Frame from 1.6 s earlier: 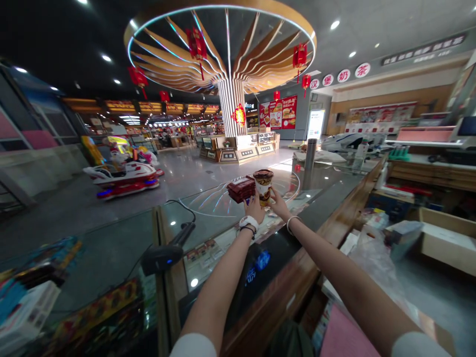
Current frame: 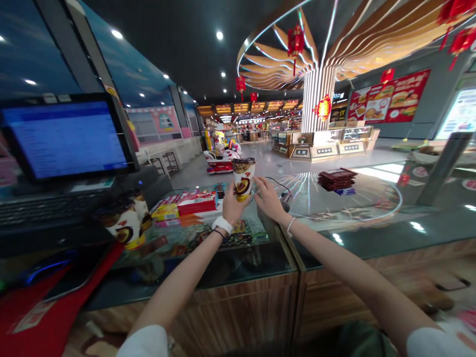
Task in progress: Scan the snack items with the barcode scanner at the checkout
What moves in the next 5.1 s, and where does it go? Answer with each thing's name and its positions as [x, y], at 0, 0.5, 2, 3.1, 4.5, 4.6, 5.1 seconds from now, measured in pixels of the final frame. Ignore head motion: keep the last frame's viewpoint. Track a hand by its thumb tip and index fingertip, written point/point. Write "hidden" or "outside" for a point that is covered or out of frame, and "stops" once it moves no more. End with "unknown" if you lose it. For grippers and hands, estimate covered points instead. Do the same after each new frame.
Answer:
yellow and white snack cup with brown lid: [271, 180] [254, 191] [255, 192] [259, 191] [254, 193] [256, 189] [251, 188]
right hand: [257, 194]/[251, 176] [262, 196]/[250, 186] [260, 199]/[254, 187] [260, 200]/[251, 188] [264, 194]/[257, 181] [277, 187]/[270, 178] [289, 207]/[274, 202]

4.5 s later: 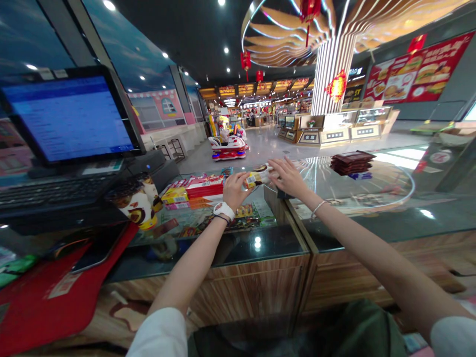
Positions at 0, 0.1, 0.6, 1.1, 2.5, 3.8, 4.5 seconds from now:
yellow and white snack cup with brown lid: [262, 176] [264, 172] [259, 171] [255, 170] [252, 170] [254, 170] [259, 165]
black barcode scanner: [284, 193] [284, 193] [289, 190] [283, 175] [268, 182] [285, 189] [282, 196]
left hand: [252, 187]/[250, 174] [250, 186]/[249, 173] [245, 184]/[244, 173] [244, 184]/[242, 174] [242, 185]/[240, 176] [243, 185]/[241, 176] [252, 183]/[242, 175]
right hand: [273, 176]/[266, 163] [286, 170]/[279, 160] [297, 191]/[282, 186] [287, 185]/[280, 173] [272, 193]/[272, 190] [294, 192]/[282, 186] [270, 181]/[272, 174]

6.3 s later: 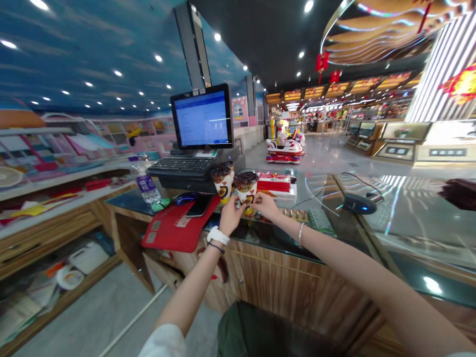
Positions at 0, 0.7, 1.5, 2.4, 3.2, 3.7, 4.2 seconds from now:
yellow and white snack cup with brown lid: [246, 189] [239, 189] [239, 189] [235, 188] stops
yellow and white snack cup with brown lid: [222, 182] [222, 182] [222, 182] [215, 185] stops
left hand: [245, 205]/[242, 200] [242, 213]/[243, 204] [233, 209]/[231, 201] [224, 191]/[210, 181] [220, 193]/[205, 183] [220, 193]/[204, 183] [226, 207]/[216, 195]
right hand: [250, 205]/[255, 204] [251, 214]/[244, 206] [247, 212]/[245, 203] [237, 203]/[242, 188] [235, 201]/[242, 186] [233, 200]/[240, 186] [235, 212]/[238, 192]

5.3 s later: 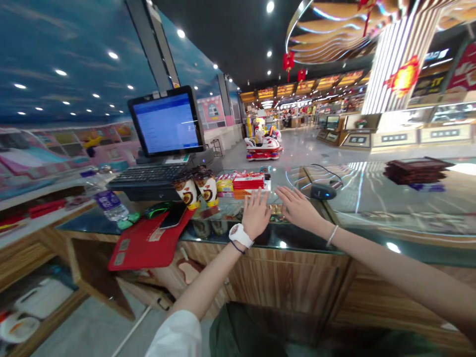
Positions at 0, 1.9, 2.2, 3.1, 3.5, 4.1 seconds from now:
stack of dark red snack packets: [416, 172] [416, 154] [413, 154] [399, 168] [387, 169] [372, 171]
left hand: [270, 210]/[269, 193] [407, 170]/[380, 152] [407, 173]/[383, 152] [387, 188]/[369, 164] unknown
right hand: [282, 208]/[273, 192] [452, 150]/[421, 158] [432, 153]/[419, 160] unknown

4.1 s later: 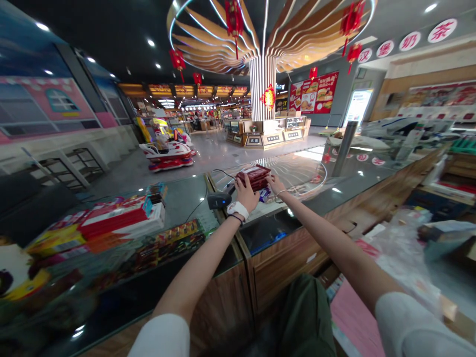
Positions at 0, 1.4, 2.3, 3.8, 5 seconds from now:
black barcode scanner: [219, 199] hidden hidden [207, 186] [192, 205]
small blue-purple snack bar: hidden hidden [188, 202] [176, 198] [168, 201]
left hand: [257, 194]/[245, 175] [247, 206]/[249, 196] [182, 207]/[183, 204] [170, 204]/[169, 204] [166, 207]/[164, 210]
right hand: [266, 177]/[267, 173] [252, 194]/[245, 191] [194, 203]/[190, 201] [212, 200]/[212, 192] [201, 213]/[203, 206]

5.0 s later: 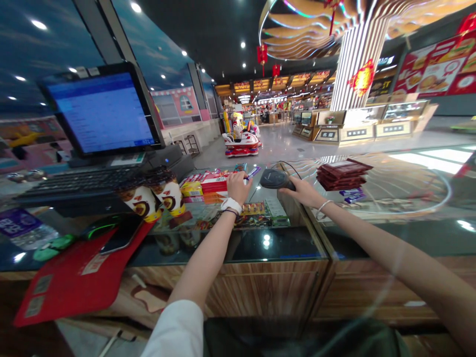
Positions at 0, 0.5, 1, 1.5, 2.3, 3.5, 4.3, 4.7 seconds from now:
black barcode scanner: [277, 179] [280, 183] [295, 188] stops
small blue-purple snack bar: [253, 174] [254, 173] [260, 174] [263, 175] [240, 183] stops
left hand: [250, 178]/[249, 180] [251, 178]/[250, 179] [255, 180]/[254, 181] [259, 181]/[257, 181] [240, 188]/[239, 189] [234, 193]/[237, 180] [236, 193]/[238, 177] [266, 203]/[271, 188]
right hand: [279, 190]/[281, 185] [289, 191]/[280, 181] [303, 189]/[288, 184] [306, 182]/[292, 175] [245, 198]/[238, 181] [252, 202]/[240, 188] [257, 198]/[246, 178] [291, 196]/[283, 174]

